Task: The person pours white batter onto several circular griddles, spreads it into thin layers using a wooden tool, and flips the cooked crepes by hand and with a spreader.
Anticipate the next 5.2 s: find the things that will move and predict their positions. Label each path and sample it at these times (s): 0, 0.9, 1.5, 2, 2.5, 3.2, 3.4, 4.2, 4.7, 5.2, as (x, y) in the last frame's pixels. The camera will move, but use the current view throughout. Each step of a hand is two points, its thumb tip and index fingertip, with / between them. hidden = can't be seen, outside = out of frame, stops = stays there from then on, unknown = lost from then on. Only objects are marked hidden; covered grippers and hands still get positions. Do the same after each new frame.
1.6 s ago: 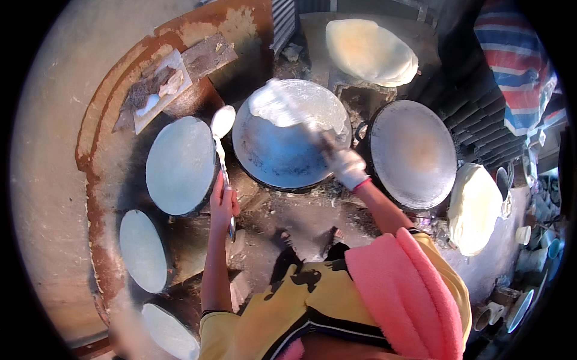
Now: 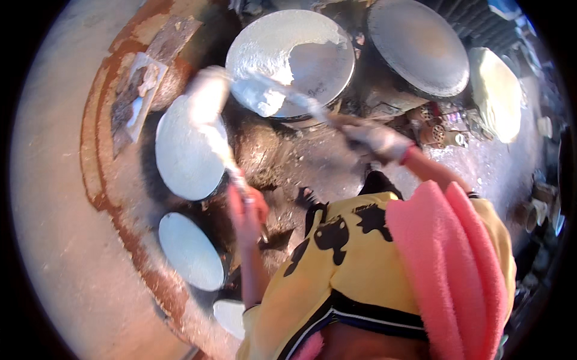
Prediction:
batter-coated metal ladle: (225, 155) (226, 216) (241, 180) (271, 149) (274, 101) (255, 103) (262, 60) (262, 117) outside (439, 54)
long flat wooden spreader: (302, 101) (315, 119) (330, 104) (328, 107) (344, 52) (322, 70) (339, 54) (302, 94) (364, 95) (449, 80)
left hand: (261, 191)/(248, 170) (239, 239)/(241, 227) (252, 205)/(258, 201) (279, 169)/(285, 164) (275, 133)/(280, 125) (254, 114)/(262, 106) (258, 59)/(266, 59) (262, 119)/(273, 115) outside (427, 66)/(432, 55)
right hand: (355, 128)/(343, 115) (318, 135)/(314, 144) (346, 123)/(341, 116) (369, 109)/(368, 104) (369, 76)/(368, 76) (347, 98)/(346, 86) (353, 86)/(351, 75) (329, 120)/(321, 109) (372, 122)/(371, 107) (436, 104)/(433, 97)

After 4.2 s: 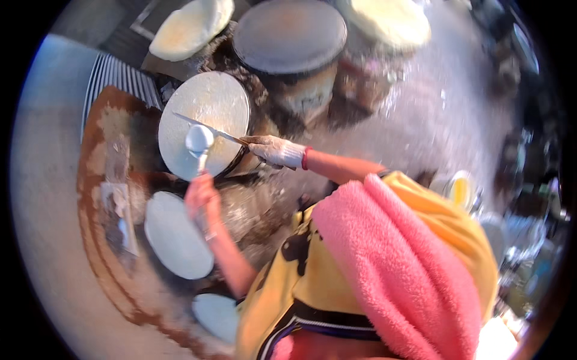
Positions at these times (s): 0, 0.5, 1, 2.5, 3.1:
batter-coated metal ladle: (201, 171) (160, 41) (313, 27) (224, 70) (244, 62)
long flat wooden spreader: (225, 136) (270, 104) (340, 40) (314, 15) (300, 16)
left hand: (202, 172)/(208, 165) (149, 59)/(180, 42) (309, 44)/(308, 32) (218, 85)/(228, 70) (249, 72)/(248, 61)
right hand: (257, 142)/(248, 138) (290, 120)/(284, 109) (340, 67)/(336, 64) (328, 32)/(327, 26) (326, 27)/(318, 20)

